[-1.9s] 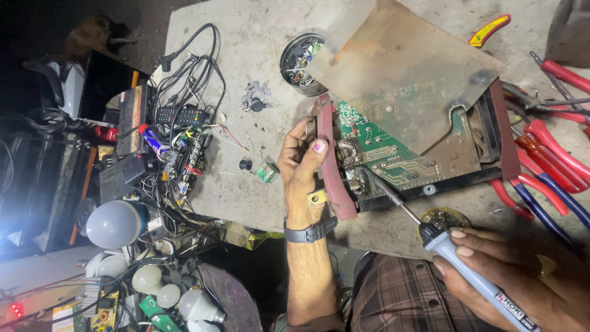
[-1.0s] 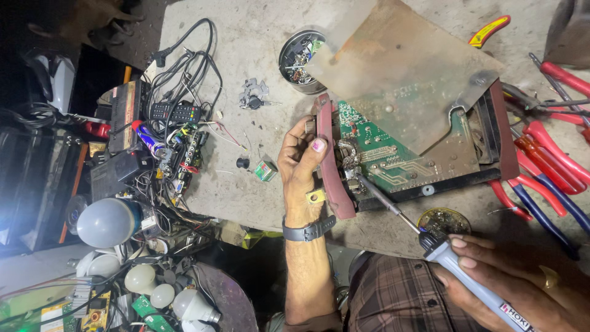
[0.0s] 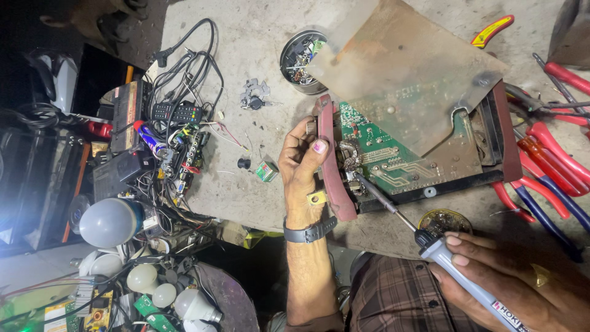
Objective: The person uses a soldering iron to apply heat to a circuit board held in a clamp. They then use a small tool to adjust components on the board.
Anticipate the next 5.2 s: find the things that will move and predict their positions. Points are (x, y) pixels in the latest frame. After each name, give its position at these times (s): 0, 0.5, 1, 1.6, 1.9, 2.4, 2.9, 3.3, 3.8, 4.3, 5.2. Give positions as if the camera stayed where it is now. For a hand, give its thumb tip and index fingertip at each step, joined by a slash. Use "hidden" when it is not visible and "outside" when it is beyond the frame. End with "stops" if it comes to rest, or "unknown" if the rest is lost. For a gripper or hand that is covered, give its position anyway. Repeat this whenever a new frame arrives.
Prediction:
soldering iron with light blue handle: (439, 254) (435, 254) (432, 257) (428, 257) (432, 253) (435, 252) (438, 256) (432, 251) (434, 246) (430, 243) (425, 243)
circuit board in maroon and black frame with translucent sheet: (418, 147) (418, 147) (417, 147) (418, 146) (417, 146) (418, 146) (417, 146) (413, 148) (410, 148) (407, 145) (402, 139)
right hand: (440, 288)/(451, 251) (441, 285)/(452, 256) (436, 292)/(447, 259) (429, 282)/(448, 257) (438, 287)/(447, 257) (444, 291)/(445, 260) (444, 287)/(454, 256) (443, 283)/(453, 251) (463, 286)/(444, 255) (443, 282)/(443, 253) (433, 264)/(435, 241)

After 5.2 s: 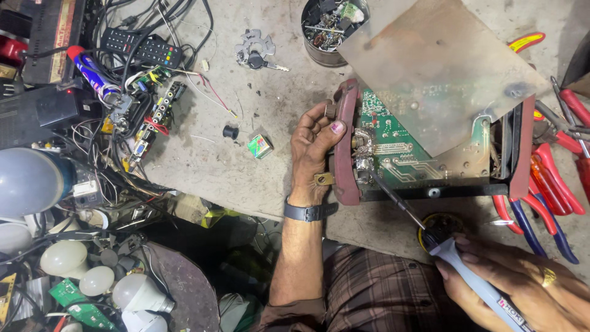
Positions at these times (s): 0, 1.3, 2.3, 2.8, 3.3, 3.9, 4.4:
soldering iron with light blue handle: (446, 252) (435, 242) (443, 243) (441, 243) (442, 242) (442, 246) (441, 252)
right hand: (451, 273)/(463, 252) (442, 258)/(462, 239) (446, 259)/(466, 240) (448, 259)/(467, 239) (447, 261)/(466, 243) (447, 261)/(462, 247) (447, 263)/(466, 253)

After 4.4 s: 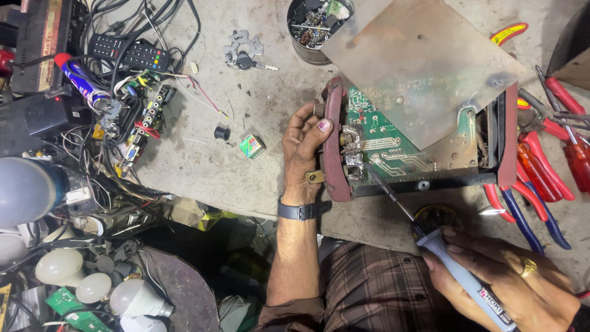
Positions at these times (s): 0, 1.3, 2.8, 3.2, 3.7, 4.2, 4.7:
right hand: (439, 253)/(456, 242) (443, 258)/(466, 238) (437, 248)/(457, 232) (433, 246)/(450, 231) (431, 255)/(443, 236) stops

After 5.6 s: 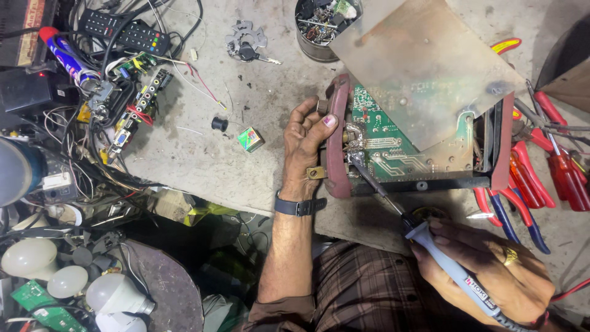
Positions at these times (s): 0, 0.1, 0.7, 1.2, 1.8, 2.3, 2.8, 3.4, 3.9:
soldering iron with light blue handle: (421, 235) (429, 234) (438, 232) (439, 243) (453, 226) outside (485, 250) outside hidden
circuit board in maroon and black frame with translucent sheet: (419, 134) (421, 134) (420, 133) (419, 133) (418, 134) (412, 134) (391, 131) (353, 146) (397, 178)
small round yellow flux tin: (427, 225) (427, 225) (427, 225) (427, 225) (427, 225) (427, 225) (427, 225) outside hidden
left hand: (330, 120)/(317, 99) (330, 121)/(316, 100) (332, 120)/(316, 98) (331, 120)/(316, 98) (329, 119)/(316, 99) (339, 103)/(326, 77) (330, 104)/(337, 86) (293, 147)/(294, 139) (340, 215)/(318, 189)
right hand: (423, 242)/(443, 230) (428, 246)/(446, 230) (437, 247)/(459, 228) (437, 255)/(457, 241) (472, 266)/(460, 239) outside (409, 256)/(469, 255) (547, 283)/outside unknown

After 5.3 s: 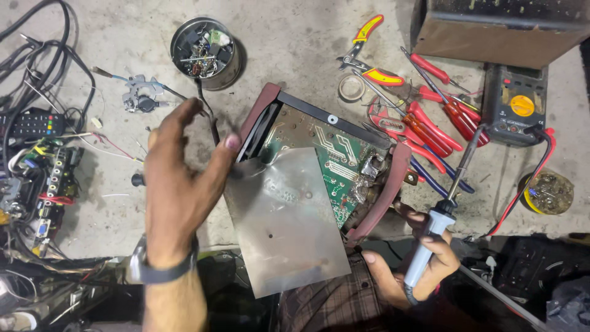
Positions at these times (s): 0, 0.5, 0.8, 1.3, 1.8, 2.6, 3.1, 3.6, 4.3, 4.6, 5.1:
soldering iron with light blue handle: (440, 220) (430, 191) (403, 120) (450, 174) (457, 197) (380, 172) (380, 173) (377, 174) (372, 177) (379, 181) (377, 181)
circuit board in maroon and black frame with translucent sheet: (312, 173) (308, 180) (295, 182) (292, 176) (311, 176) (298, 170) (309, 166) stops
left hand: (243, 151)/(210, 108) (251, 186)/(237, 199) (287, 242)/(234, 218) (249, 253)/(226, 233) (362, 251)/(359, 226) (344, 264)/(346, 254) (265, 140)/(271, 123) stops
right hand: (368, 251)/(428, 240) (375, 259)/(426, 211) (385, 212)/(405, 140) (462, 204)/(477, 173) (462, 217)/(476, 200) (391, 193)/(390, 171) (389, 196)/(386, 169) (381, 189)/(379, 171) (376, 197)/(372, 176) (390, 208)/(381, 182) (380, 204)/(376, 181)

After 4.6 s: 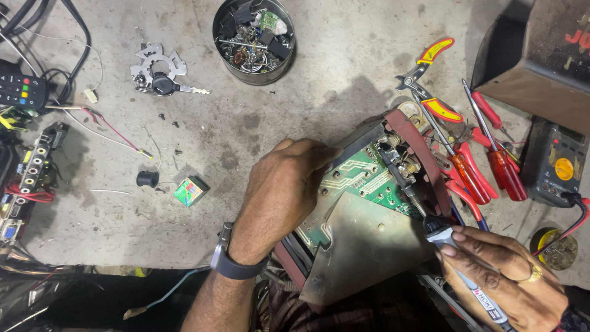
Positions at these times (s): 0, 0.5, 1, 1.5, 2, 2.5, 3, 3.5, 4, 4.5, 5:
soldering iron with light blue handle: (442, 238) (443, 239) (436, 244) (433, 242) (425, 238) (417, 237) (425, 242) (458, 251) (458, 230) (454, 235) (440, 229)
right hand: (447, 266)/(451, 245) (439, 262)/(449, 244) (445, 278)/(444, 247) (431, 252)/(439, 247) (426, 252)/(434, 245) (416, 256)/(423, 246) (422, 258)/(438, 247) (457, 270)/(483, 250) (456, 249)/(473, 229) (457, 257)/(467, 239) (453, 259)/(457, 240)

